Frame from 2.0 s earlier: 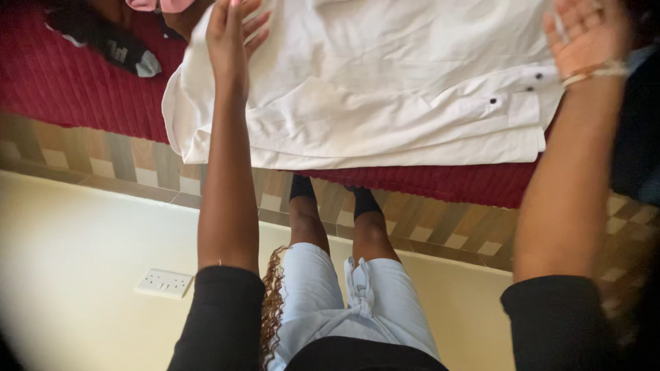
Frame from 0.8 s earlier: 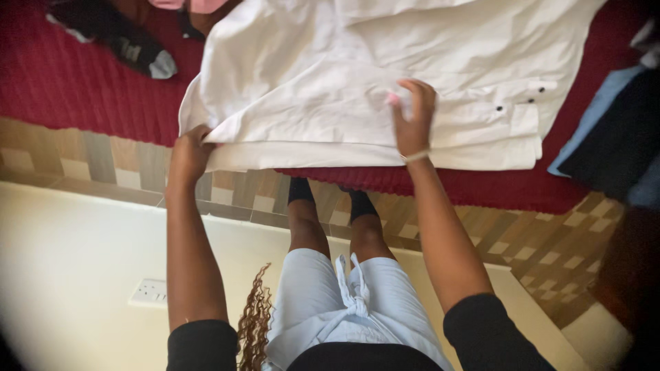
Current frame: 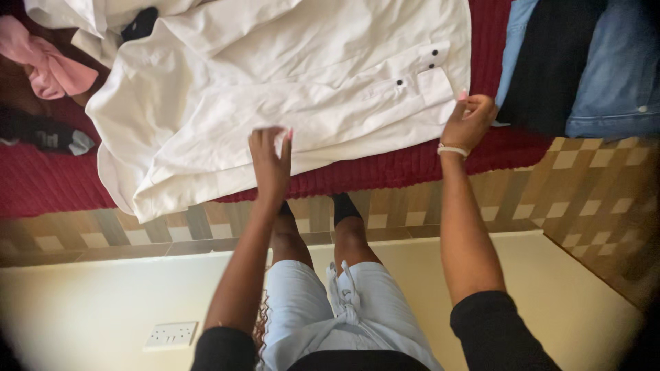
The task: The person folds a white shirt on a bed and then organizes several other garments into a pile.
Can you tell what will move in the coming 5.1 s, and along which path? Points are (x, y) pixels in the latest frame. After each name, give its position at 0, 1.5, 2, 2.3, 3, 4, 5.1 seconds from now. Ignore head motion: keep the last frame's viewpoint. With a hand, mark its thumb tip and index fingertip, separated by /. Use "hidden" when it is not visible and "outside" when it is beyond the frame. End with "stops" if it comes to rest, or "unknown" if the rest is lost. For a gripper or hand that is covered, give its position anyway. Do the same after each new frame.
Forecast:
white button-up shirt: (294, 93) (294, 97) (298, 94) (299, 88) (311, 90) (309, 95) (314, 103)
left hand: (289, 137)/(279, 132) (177, 198)/(189, 200) (231, 105)/(218, 96) (230, 108)/(222, 102) (227, 115)/(271, 107) (172, 122)/(232, 123) (197, 174)/(196, 166)
right hand: (460, 97)/(467, 102) (464, 82)/(479, 76) (423, 60)/(434, 50) (416, 36)/(431, 18) outside (294, 115)/(304, 108) (327, 128)/(326, 127)

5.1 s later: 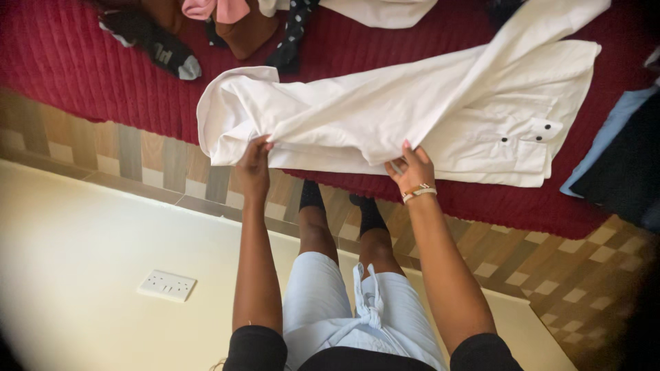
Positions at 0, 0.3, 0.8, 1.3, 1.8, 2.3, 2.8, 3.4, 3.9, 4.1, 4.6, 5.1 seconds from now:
white button-up shirt: (397, 115) (392, 118) (406, 118) (409, 125) (363, 108) (366, 116) (374, 120) (371, 120) (359, 118) (361, 118) (369, 121) (376, 125)
left hand: (269, 143)/(268, 135) (257, 130)/(261, 134) (263, 113)/(244, 107) (424, 103)/(425, 115) (332, 125)/(335, 131) (347, 150)/(336, 141) (319, 144)/(306, 134) (309, 154)/(300, 137) (304, 156)/(301, 141) (304, 156)/(301, 142) (316, 154)/(301, 148) (330, 126)/(326, 115)
right hand: (406, 143)/(401, 141) (400, 146)/(397, 152) (409, 149)/(412, 156) (545, 112)/(537, 112) (543, 61)/(539, 68) (528, 130)/(521, 132) (565, 108)/(561, 113) (511, 155)/(512, 156) (479, 146)/(491, 137) (494, 139)/(494, 137) (475, 129)/(477, 124) (536, 36)/(539, 41)

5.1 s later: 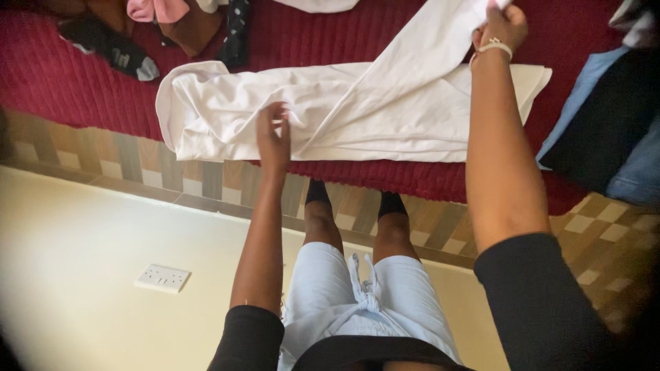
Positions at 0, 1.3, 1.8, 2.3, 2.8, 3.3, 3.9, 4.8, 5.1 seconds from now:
white button-up shirt: (345, 111) (353, 113) (360, 115) (366, 115) (366, 114) (371, 114) (376, 118) (364, 115) (369, 115)
left hand: (283, 115)/(278, 104) (259, 124)/(251, 112) (266, 125)/(260, 119) (277, 119)/(269, 114) (269, 122)/(262, 117) (253, 129)/(247, 127) (234, 90)/(230, 83) (251, 119)/(243, 113) (248, 113)/(243, 115)
right hand: (496, 2)/(502, 7) (518, 124)/(532, 119) (341, 158)/(339, 155) (358, 150)/(356, 153) (333, 157)/(336, 150) (345, 164)/(350, 164) (318, 101)/(323, 64) (315, 174)/(336, 150) (337, 165)/(330, 146)

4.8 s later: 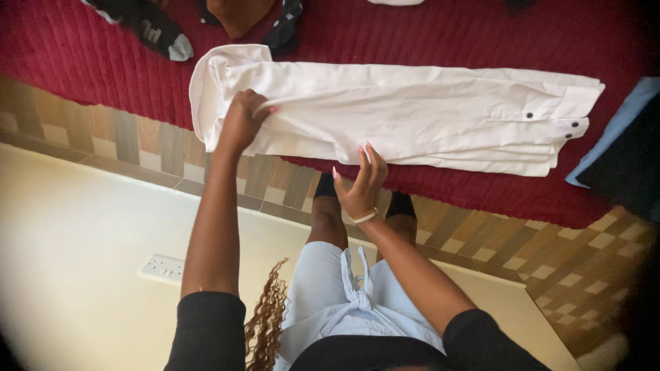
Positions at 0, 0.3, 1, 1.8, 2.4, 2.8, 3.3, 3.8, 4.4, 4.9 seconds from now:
white button-up shirt: (392, 115) (396, 115) (385, 113) (365, 112) (375, 116) (374, 116) (383, 116) (386, 114) (377, 111) (380, 113)
left hand: (275, 109)/(267, 103) (272, 103)/(266, 105) (257, 92)/(248, 93) (462, 159)/(477, 117) (467, 166)/(488, 119) (461, 159)/(487, 118) (481, 118)/(465, 116) (485, 120)/(468, 116) (493, 102)/(462, 115) (498, 139)/(487, 122)
right hand: (336, 171)/(361, 148) (357, 164)/(354, 144) (347, 169)/(343, 152) (564, 134)/(566, 129) (516, 167)/(511, 164) (506, 184)/(510, 181) (490, 173)/(505, 174) (528, 182)/(524, 171) (478, 137)/(498, 134) (501, 128)/(516, 121)

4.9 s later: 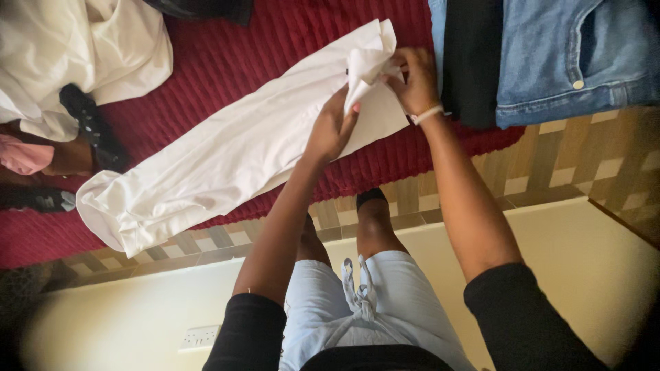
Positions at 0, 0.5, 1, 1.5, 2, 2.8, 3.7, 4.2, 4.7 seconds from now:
white button-up shirt: (250, 146) (250, 150) (248, 148) (241, 152) (247, 149) (209, 167) (217, 162) (219, 162) (191, 183)
left hand: (356, 104)/(351, 88) (388, 143)/(375, 96) (341, 128)/(310, 88) (342, 116)/(318, 83) (304, 79)/(304, 82) (262, 64)/(277, 61) (276, 111)/(258, 110) (308, 116)/(273, 102) (220, 141)/(252, 125)
right hand: (385, 74)/(394, 58) (386, 87)/(396, 73) (399, 55)/(414, 64) (379, 87)/(388, 74) (380, 93)/(386, 69) (301, 146)/(280, 108) (298, 116)/(294, 78) (328, 122)/(338, 91) (246, 179)/(235, 136)

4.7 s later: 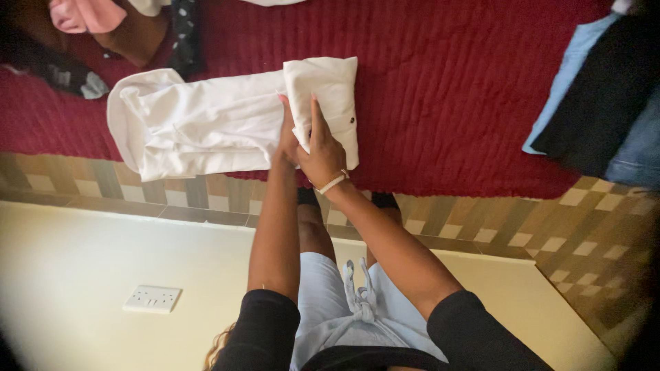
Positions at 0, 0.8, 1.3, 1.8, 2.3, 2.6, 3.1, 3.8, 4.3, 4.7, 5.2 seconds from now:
white button-up shirt: (235, 122) (247, 121) (245, 119) (246, 119) (249, 121) (254, 121) (241, 126) (227, 120) (214, 129) (230, 123) (245, 128)
left hand: (285, 93)/(316, 93) (297, 105)/(283, 95) (362, 158)/(344, 114) (363, 162)/(343, 114) (307, 149)/(277, 120) (288, 156)/(262, 135) (316, 142)/(293, 115) (282, 149)/(294, 136) (244, 162)/(232, 148) (290, 106)/(247, 78) (240, 128)/(257, 103)
right hand: (302, 144)/(320, 96) (331, 108)/(353, 69) (367, 62)/(367, 67) (376, 42)/(375, 54) (343, 123)/(351, 110) (345, 120)/(353, 108) (323, 136)/(339, 122) (238, 166)/(228, 126) (264, 141)/(272, 107) (293, 132)/(303, 116) (260, 162)/(277, 144)

